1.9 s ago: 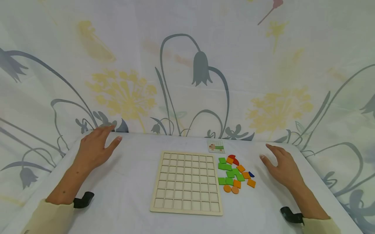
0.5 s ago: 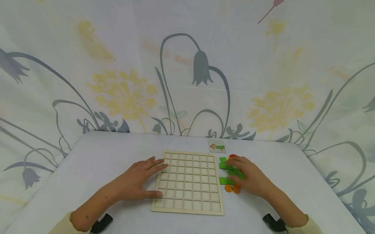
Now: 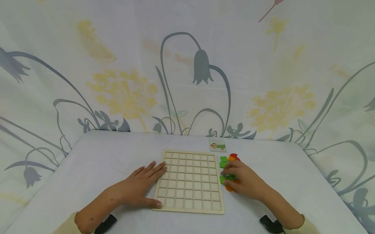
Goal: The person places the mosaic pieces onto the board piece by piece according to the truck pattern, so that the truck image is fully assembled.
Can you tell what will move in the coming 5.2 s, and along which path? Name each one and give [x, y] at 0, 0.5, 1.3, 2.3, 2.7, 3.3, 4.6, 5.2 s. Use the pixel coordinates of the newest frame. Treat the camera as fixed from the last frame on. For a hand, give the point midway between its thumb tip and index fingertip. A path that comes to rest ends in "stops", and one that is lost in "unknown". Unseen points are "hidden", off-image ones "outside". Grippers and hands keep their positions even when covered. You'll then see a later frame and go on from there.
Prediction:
green square tile: [223, 180] [224, 180] [224, 179] [216, 186] stops
green square tile: [231, 179] [231, 179] [231, 179] hidden hidden [232, 181] [213, 182] [207, 184]
right hand: [224, 179] [224, 181] [223, 178] [216, 184] [224, 176] [232, 179] [214, 180] [207, 180]

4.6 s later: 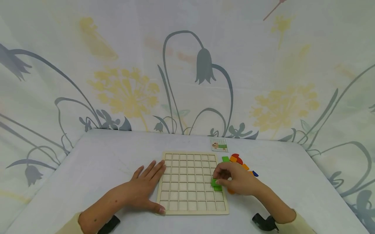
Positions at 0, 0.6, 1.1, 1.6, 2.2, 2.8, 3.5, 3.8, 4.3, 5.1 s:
green square tile: [215, 183] [209, 184] stops
green square tile: [225, 165] [225, 165] [225, 165] [225, 165] [225, 167] [224, 168] [203, 181] [201, 184] [200, 188] [200, 188]
right hand: [216, 180] [209, 181] [209, 183] [219, 167] [224, 166] [225, 167] [205, 178] [203, 181] [204, 179] [225, 160]

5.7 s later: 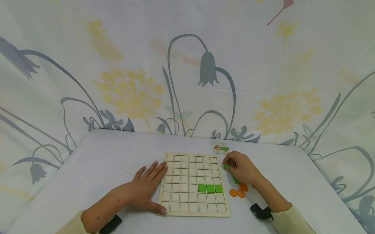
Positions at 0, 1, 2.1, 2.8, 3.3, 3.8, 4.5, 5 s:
green square tile: [226, 166] [197, 182] [195, 185] [194, 186] stops
right hand: [226, 165] [199, 180] [197, 182] [196, 183] [195, 184] [195, 186] [227, 165] [236, 172]

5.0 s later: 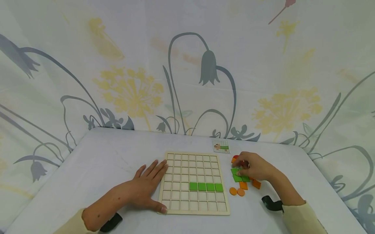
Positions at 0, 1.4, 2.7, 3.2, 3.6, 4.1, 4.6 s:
green square tile: [236, 171] [218, 176] [217, 179] stops
green square tile: [237, 179] hidden [237, 176] [230, 174] [212, 175] [210, 178] [209, 179]
right hand: [236, 170] [219, 175] [235, 177] [229, 173] [214, 173] [210, 176] [220, 171]

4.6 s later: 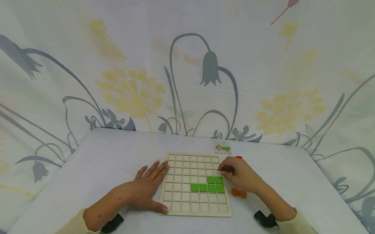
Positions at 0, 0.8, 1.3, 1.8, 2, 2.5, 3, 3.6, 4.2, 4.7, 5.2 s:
green square tile: hidden [247, 180] [247, 181] [226, 175] [215, 176] [203, 176] [203, 179] stops
green square tile: [244, 172] [244, 172] [244, 172] [244, 172] [244, 172] [244, 172] [244, 172] [242, 171] [242, 174] [238, 174] [214, 174]
right hand: [222, 172] [247, 179] [246, 179] [227, 174] [216, 174] [204, 174] [208, 173] [241, 170] [242, 173] [237, 172] [215, 172]

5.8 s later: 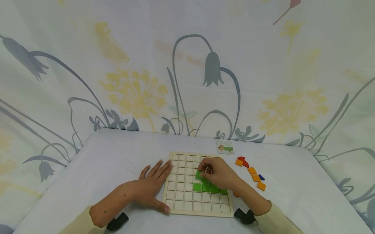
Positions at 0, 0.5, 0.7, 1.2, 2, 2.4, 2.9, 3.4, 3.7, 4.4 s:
orange square tile: [252, 170] [252, 170] [252, 170] [252, 170] [252, 170] [251, 170] [248, 169] [222, 174] [207, 178] [189, 183]
right hand: [201, 173] [201, 174] [199, 176] [214, 175] [253, 170] [253, 171] [249, 169] [225, 173] [209, 177] [191, 182]

